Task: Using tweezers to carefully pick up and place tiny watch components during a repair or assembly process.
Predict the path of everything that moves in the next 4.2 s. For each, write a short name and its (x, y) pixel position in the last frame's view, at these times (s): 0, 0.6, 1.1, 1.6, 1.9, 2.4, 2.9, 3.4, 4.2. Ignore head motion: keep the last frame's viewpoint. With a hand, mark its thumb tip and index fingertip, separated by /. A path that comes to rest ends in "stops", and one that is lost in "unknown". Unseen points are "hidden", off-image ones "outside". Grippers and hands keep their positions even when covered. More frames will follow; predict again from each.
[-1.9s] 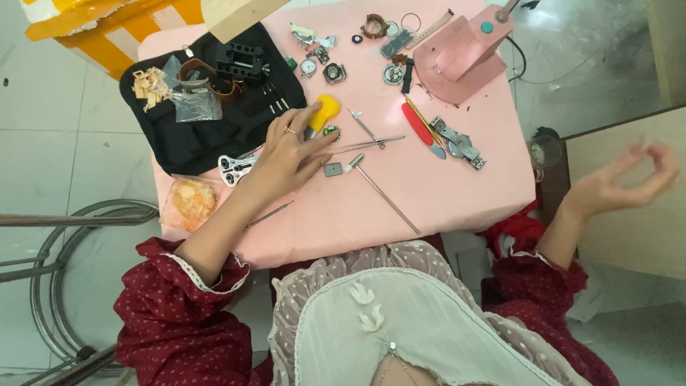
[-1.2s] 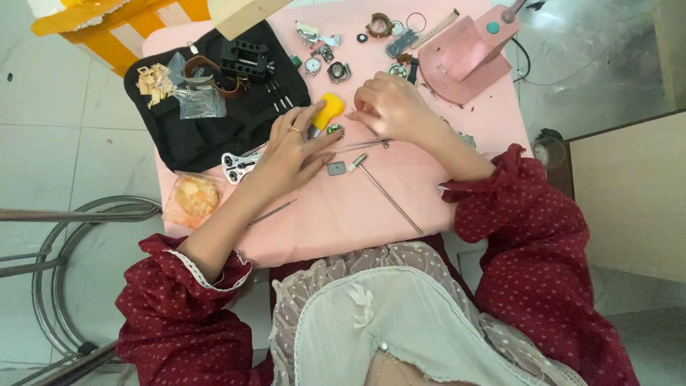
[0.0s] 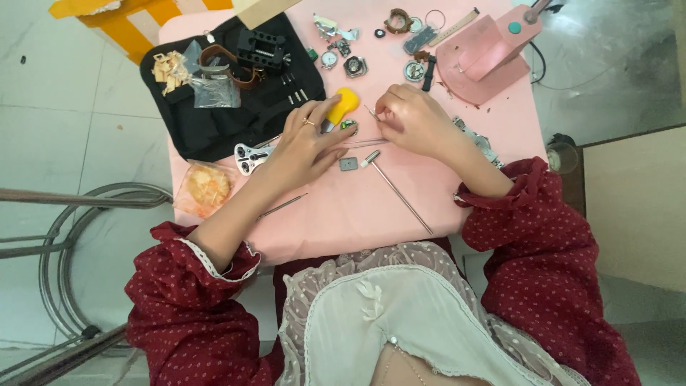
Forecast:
small metal precision screwdriver: (381, 120) (386, 121) (384, 122) (387, 117) (380, 115) (376, 99) (379, 101) (372, 114) (368, 119)
right hand: (379, 126)/(383, 115) (382, 124)/(385, 112) (383, 129)/(386, 117) (375, 124)/(382, 113) (381, 122)/(374, 109) (381, 100)/(369, 91) (362, 104)/(362, 93) (362, 113)/(359, 117) (358, 120)/(355, 122)

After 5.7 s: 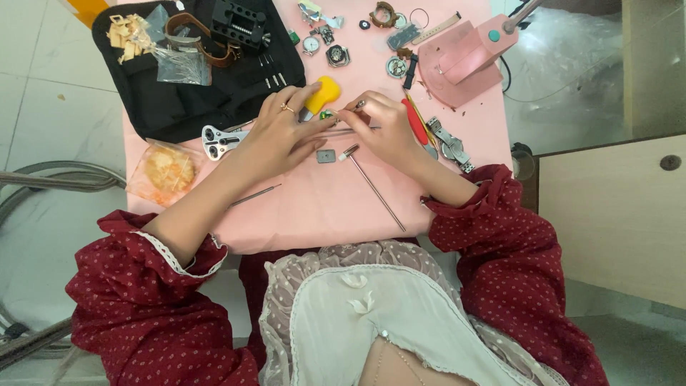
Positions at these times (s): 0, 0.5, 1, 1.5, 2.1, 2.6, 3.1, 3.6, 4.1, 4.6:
right hand: (340, 109)/(345, 111) (338, 113)/(341, 112) (336, 107)/(339, 102) (334, 112)/(337, 101) (335, 112)/(337, 98) (338, 108)/(343, 105) (339, 111)/(344, 110) stops

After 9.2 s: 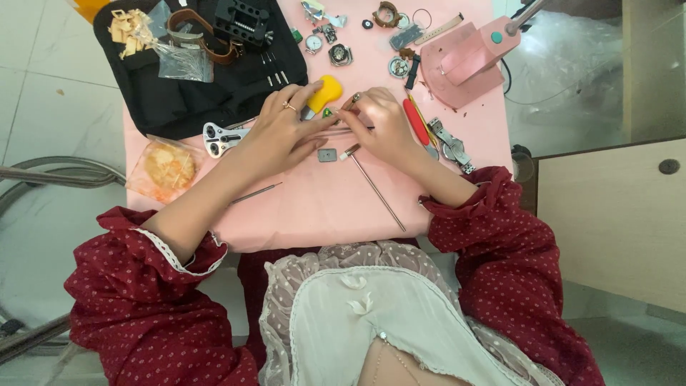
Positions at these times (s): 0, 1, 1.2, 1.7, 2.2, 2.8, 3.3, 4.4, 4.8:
small metal precision screwdriver: (349, 103) (350, 103) (349, 103) (361, 98) (353, 104) (353, 107) (350, 111) (357, 132) (379, 124)
steel tweezers: (345, 130) (345, 130) (345, 130) (345, 130) (345, 130) (345, 130) (345, 130) (344, 134) (365, 129)
right hand: (343, 112)/(349, 111) (341, 111)/(346, 109) (338, 111)/(352, 115) (342, 100)/(358, 108) (339, 103)/(342, 101) (339, 111)/(345, 112) (337, 115)/(338, 114) (353, 142)/(354, 130) (372, 137)/(377, 128)

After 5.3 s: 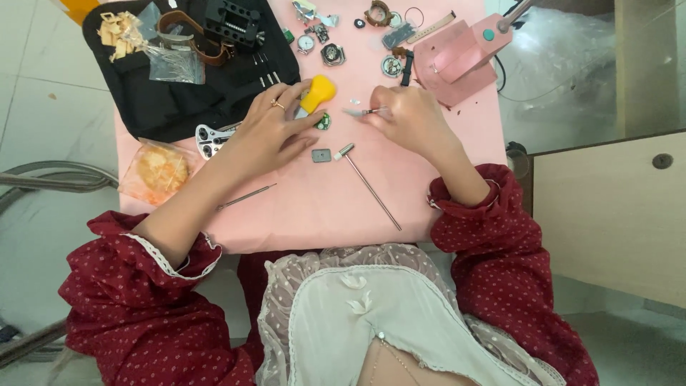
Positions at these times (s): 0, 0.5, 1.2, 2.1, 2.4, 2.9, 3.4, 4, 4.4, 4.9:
small metal precision screwdriver: (374, 110) (350, 141) (359, 94) (349, 107) (350, 107) (351, 108) (346, 110) stops
small gray rectangular block: (320, 155) (334, 145) (338, 122) stops
right hand: (364, 121)/(376, 109) (336, 153)/(333, 131) (353, 91)/(351, 92) (340, 108)/(341, 105) (341, 108)/(342, 105) (341, 109)/(340, 108) (338, 112)/(338, 110) stops

